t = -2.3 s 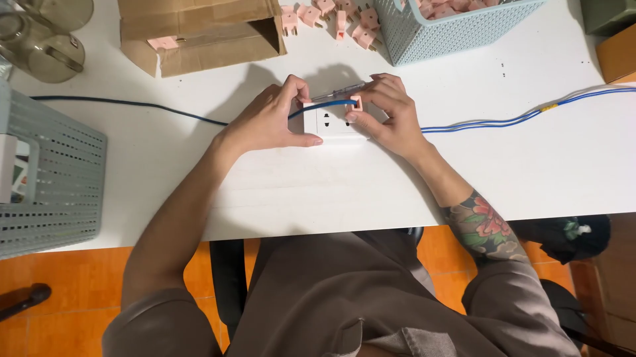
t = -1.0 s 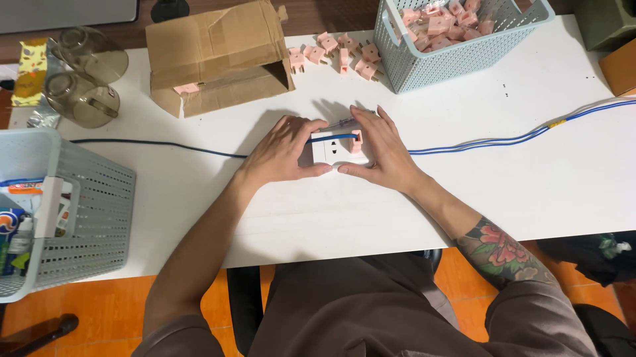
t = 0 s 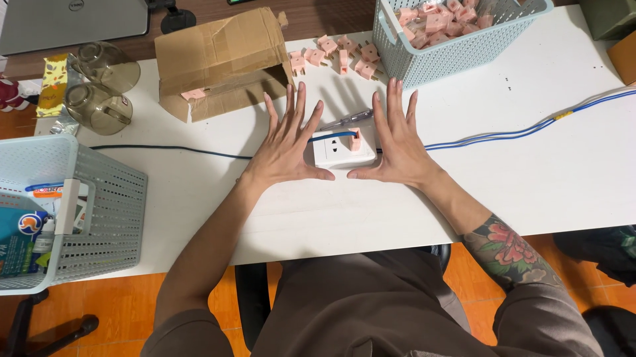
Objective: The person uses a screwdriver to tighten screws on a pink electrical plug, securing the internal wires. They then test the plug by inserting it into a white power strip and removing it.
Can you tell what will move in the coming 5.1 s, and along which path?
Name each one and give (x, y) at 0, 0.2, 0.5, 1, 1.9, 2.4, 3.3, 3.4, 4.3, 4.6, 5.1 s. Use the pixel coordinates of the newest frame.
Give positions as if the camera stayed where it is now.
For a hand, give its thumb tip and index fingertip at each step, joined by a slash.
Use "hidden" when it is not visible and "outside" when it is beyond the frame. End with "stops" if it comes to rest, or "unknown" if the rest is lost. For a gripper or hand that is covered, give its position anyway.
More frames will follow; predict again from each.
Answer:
left hand: (338, 182)/(324, 102) (338, 187)/(317, 99) (338, 191)/(321, 107) (336, 169)/(337, 137) (333, 160)/(333, 123) (331, 159)/(334, 126) (330, 163)/(335, 126) (330, 162)/(334, 126) (330, 163)/(335, 126) (331, 165)/(334, 127) (331, 164)/(330, 128)
right hand: (344, 179)/(372, 94) (343, 185)/(367, 99) (343, 183)/(364, 99) (348, 166)/(361, 124) (348, 144)/(353, 118) (346, 149)/(349, 128) (346, 165)/(345, 129) (347, 165)/(346, 130) (349, 166)/(348, 129) (345, 151)/(346, 129) (348, 136)/(346, 126)

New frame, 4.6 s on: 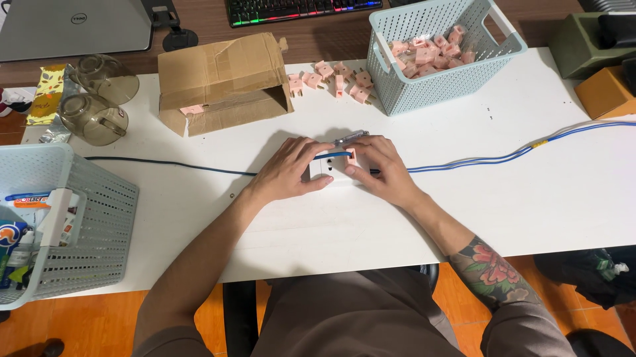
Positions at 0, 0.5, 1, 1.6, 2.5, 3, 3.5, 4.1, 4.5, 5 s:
pink plug with blue cord: (351, 158) (349, 151) (330, 151) (300, 137) (324, 155) (325, 166) (328, 174) (333, 187) stops
clear-handled screwdriver: (349, 138) (349, 138) (349, 138) (352, 131) (360, 168) (351, 162) (371, 136) (343, 167) (343, 170) (337, 177)
left hand: (329, 183)/(333, 147) (329, 182)/(329, 148) (313, 159)/(315, 154) (293, 144)/(287, 141) (313, 158)/(312, 154) (321, 171)/(326, 161) (327, 181)/(333, 165) (335, 194)/(329, 186) stops
right hand: (343, 170)/(344, 149) (346, 156)/(345, 147) (351, 140)/(341, 118) (367, 137)/(357, 127) (335, 168)/(331, 149) (332, 189)/(341, 148) (365, 144)/(368, 130) (351, 169)/(343, 150) (344, 174)/(338, 156) (343, 178)/(335, 165)

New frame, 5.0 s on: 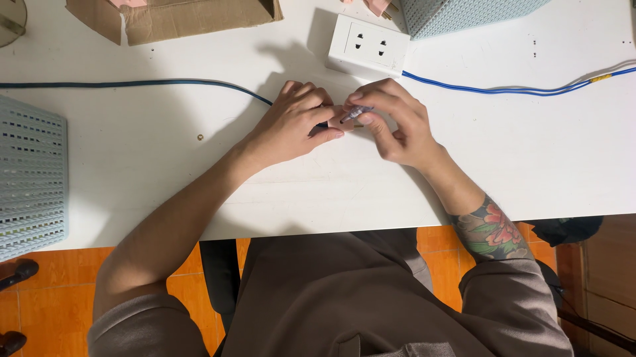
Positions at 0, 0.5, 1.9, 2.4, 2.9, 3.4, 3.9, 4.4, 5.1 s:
clear-handled screwdriver: (356, 113) (355, 106) (359, 95) (359, 94) (358, 99) (357, 97) (354, 99) (353, 96) (407, 65)
left hand: (340, 134)/(333, 121) (343, 135)/(335, 124) (341, 129)/(336, 115) (340, 126)/(335, 113) (341, 126)/(333, 109) (338, 124)/(334, 108) (339, 124)/(333, 108) (336, 124)/(329, 106) (328, 101)/(342, 89)
right hand: (362, 114)/(355, 96) (349, 109)/(343, 93) (368, 87)/(353, 67) (355, 101)/(348, 81) (354, 106)/(347, 86) (364, 92)/(349, 71) (355, 102)/(347, 84) (359, 97)/(347, 69) (394, 72)/(403, 25)

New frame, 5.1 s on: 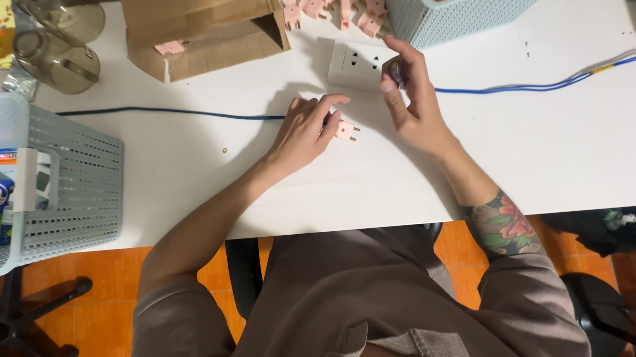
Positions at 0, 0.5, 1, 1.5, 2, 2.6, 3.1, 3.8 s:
pink plug with blue cord: (345, 130) (309, 94) (309, 96) (307, 95) (331, 118) (337, 129) (338, 133) (340, 135)
clear-handled screwdriver: (396, 74) (375, 140) (362, 146) (342, 138) (364, 128) (369, 133) (367, 137) (380, 117)
pink plug cover: hidden hidden hidden hidden (330, 118) (338, 128) (339, 133) (353, 114)
small metal screw: hidden (327, 126) (327, 126) (311, 119) hidden hidden hidden hidden
left hand: (333, 115)/(345, 103) (289, 81)/(295, 68) (291, 83)/(292, 68) (289, 82)/(291, 68) (319, 104)/(324, 91) (335, 138)/(336, 115) (332, 143)/(340, 116) (341, 148)/(340, 121)
right hand: (385, 82)/(389, 42) (367, 139)/(345, 140) (365, 144)/(329, 136) (331, 132)/(314, 120) (332, 132)/(334, 106) (344, 141)/(345, 122) (344, 148)/(347, 126) (361, 125)/(363, 105)

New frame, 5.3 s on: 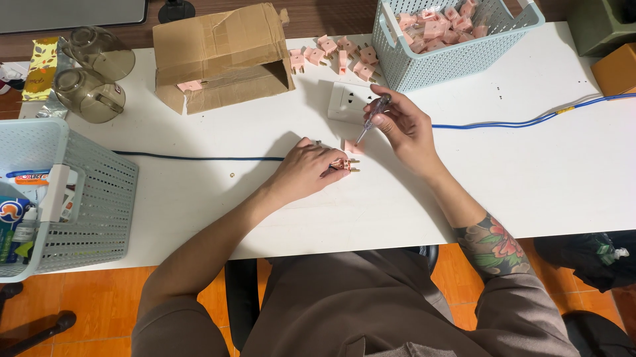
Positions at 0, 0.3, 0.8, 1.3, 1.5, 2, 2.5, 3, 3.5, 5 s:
clear-handled screwdriver: (374, 116) (369, 121) (359, 134) (358, 139) (357, 141) (354, 147) (352, 147) (351, 147) (352, 147) (357, 141)
left hand: (346, 172)/(345, 159) (347, 172)/(345, 158) (348, 175)/(342, 161) (348, 175)/(341, 161) (348, 175)/(340, 161) (347, 174)/(337, 163) (346, 172)/(336, 162) (346, 172)/(333, 162) (346, 172)/(335, 160) (336, 173)/(338, 172)
right hand: (370, 119)/(372, 89) (370, 124)/(368, 93) (358, 134)/(357, 111) (357, 139)/(349, 120) (357, 141)/(346, 123) (351, 149)/(349, 138) (354, 145)/(348, 136) (351, 147)/(340, 135) (347, 155)/(343, 140) (357, 142)/(355, 121)

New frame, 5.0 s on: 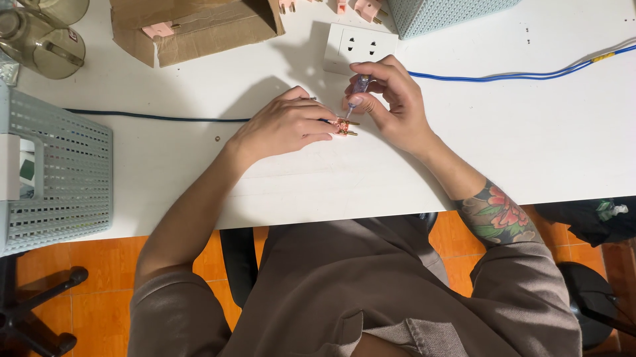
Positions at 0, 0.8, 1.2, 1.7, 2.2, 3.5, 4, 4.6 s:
right hand: (356, 96)/(354, 69) (346, 104)/(360, 81) (344, 106)/(359, 81) (341, 107)/(358, 81) (340, 107)/(359, 80) (353, 98)/(348, 83) stops

